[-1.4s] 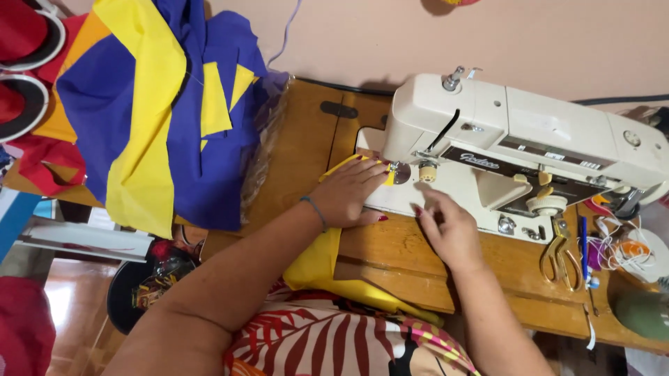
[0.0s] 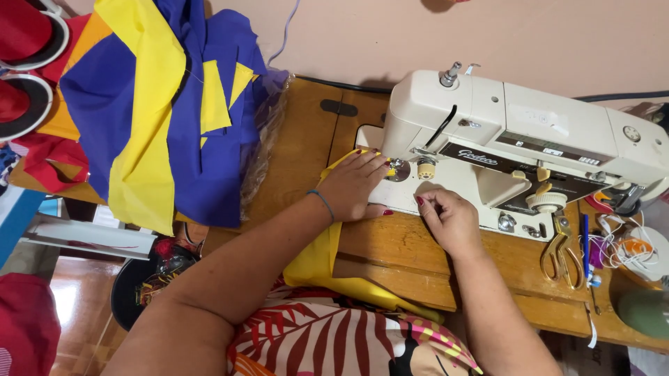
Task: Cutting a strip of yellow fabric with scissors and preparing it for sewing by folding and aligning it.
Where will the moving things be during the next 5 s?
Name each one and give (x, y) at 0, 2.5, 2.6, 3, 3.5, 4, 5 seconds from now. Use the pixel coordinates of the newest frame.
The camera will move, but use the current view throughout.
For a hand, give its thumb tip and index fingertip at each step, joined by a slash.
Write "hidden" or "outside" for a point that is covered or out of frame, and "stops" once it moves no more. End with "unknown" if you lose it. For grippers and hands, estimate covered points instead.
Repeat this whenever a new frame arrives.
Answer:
long yellow fabric strip: (315, 259) (317, 254) (318, 255) (318, 255) (315, 246) (315, 247) (349, 257)
left hand: (388, 213)/(387, 168) (392, 204)/(387, 156) (390, 204)/(388, 156) (390, 204)/(387, 155) (360, 182)/(366, 149) (350, 168)/(356, 145) (387, 204)/(383, 187)

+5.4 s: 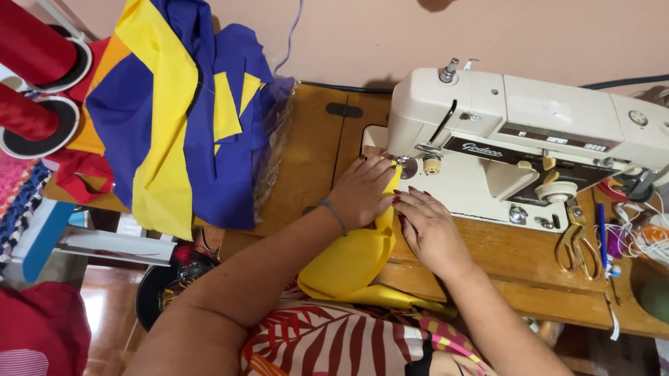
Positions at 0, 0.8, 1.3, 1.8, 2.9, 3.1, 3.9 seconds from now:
long yellow fabric strip: (355, 254) (357, 258) (358, 260) (380, 253) (381, 245) (379, 239) (380, 240)
left hand: (396, 198)/(395, 169) (393, 200)/(397, 173) (395, 200)/(399, 177) (386, 235)/(386, 205) (358, 279)/(355, 279) (357, 292)/(358, 293) (377, 306)/(380, 294)
right hand: (406, 218)/(394, 205) (425, 162)/(428, 167) (425, 188)/(419, 188) (408, 244)/(403, 228) (382, 271)/(379, 267) (380, 275)/(378, 266) (382, 282)/(379, 268)

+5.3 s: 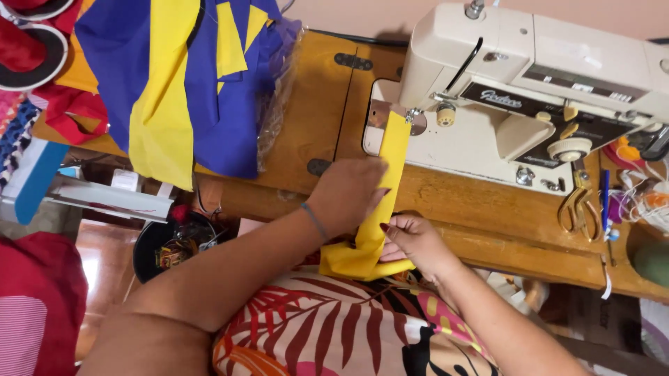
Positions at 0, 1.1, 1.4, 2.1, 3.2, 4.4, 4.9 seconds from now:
long yellow fabric strip: (376, 214) (378, 207) (379, 206) (380, 197) (384, 191) stops
left hand: (388, 192)/(386, 169) (388, 164)/(391, 143) (396, 172)/(404, 152) (386, 215)/(399, 154) (389, 218)/(401, 155) (390, 210)/(397, 149) (391, 202)/(399, 141)
right hand: (381, 229)/(376, 233) (380, 230)/(376, 236) (380, 230)/(376, 237) (391, 229)/(386, 236) (461, 200)/(461, 198) (455, 198)/(458, 198) (454, 198)/(458, 198)

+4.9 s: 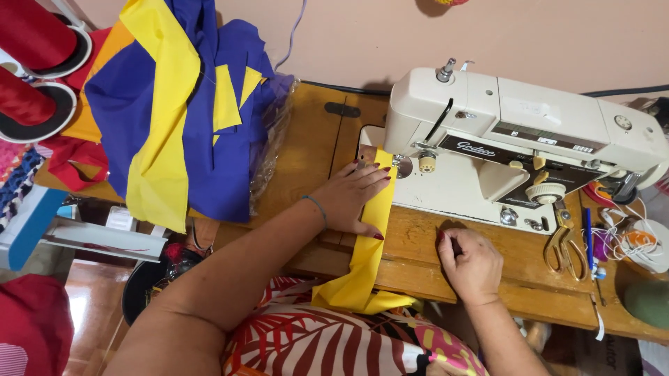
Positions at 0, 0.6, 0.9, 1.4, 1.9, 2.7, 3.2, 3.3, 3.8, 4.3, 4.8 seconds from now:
left hand: (381, 240)/(388, 181) (382, 233)/(388, 176) (384, 231)/(388, 174) (386, 222)/(389, 166) (387, 214)/(390, 160) (396, 200)/(390, 154) (398, 192)/(395, 142) (399, 191)/(395, 141) (401, 183)/(396, 137) (403, 181)/(395, 137) (397, 193)/(385, 172)

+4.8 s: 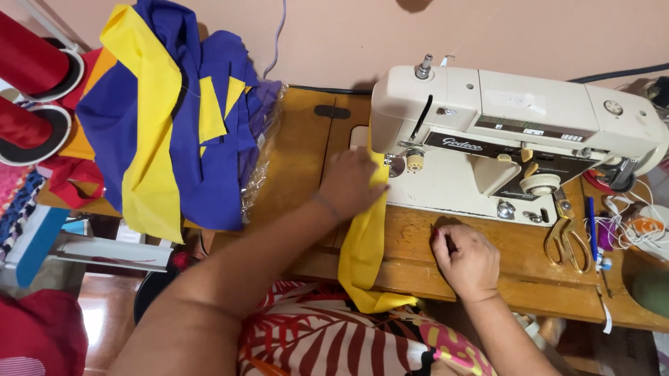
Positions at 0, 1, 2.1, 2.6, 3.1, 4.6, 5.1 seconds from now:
long yellow fabric strip: (366, 228) (359, 225) (356, 232) (365, 228) (366, 231) (370, 215) (369, 213)
left hand: (388, 191)/(376, 171) (343, 241)/(349, 227) (336, 246)/(336, 247) (350, 263)/(350, 251) (351, 273)/(358, 264) (369, 287)/(371, 279) (372, 296)/(365, 291)
right hand: (438, 234)/(441, 232) (365, 244)/(362, 238) (348, 299)/(341, 277) (364, 270)/(363, 266) (369, 266)/(365, 266) (373, 279)/(366, 270) (373, 269)/(367, 274)

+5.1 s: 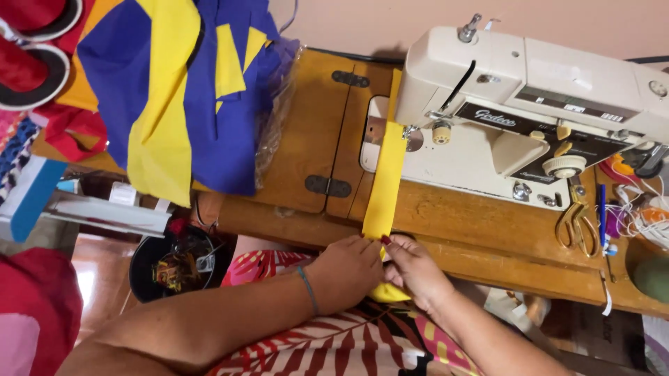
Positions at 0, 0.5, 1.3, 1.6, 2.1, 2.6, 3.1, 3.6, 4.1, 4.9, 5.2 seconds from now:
left hand: (385, 269)/(377, 263) (384, 194)/(386, 173) (372, 186)/(388, 167) (386, 196)/(395, 172) (381, 228)/(392, 172) (383, 226)/(393, 171) (384, 218)/(395, 163) (387, 209)/(397, 155) (387, 200)/(398, 148) (393, 184)/(399, 134) (396, 177)/(401, 130)
right hand: (385, 243)/(378, 248) (382, 242)/(386, 255) (382, 245)/(386, 256) (382, 244)/(389, 256) (389, 256)/(385, 263) (476, 216)/(478, 213) (470, 217)/(473, 217) (468, 217)/(470, 219) stops

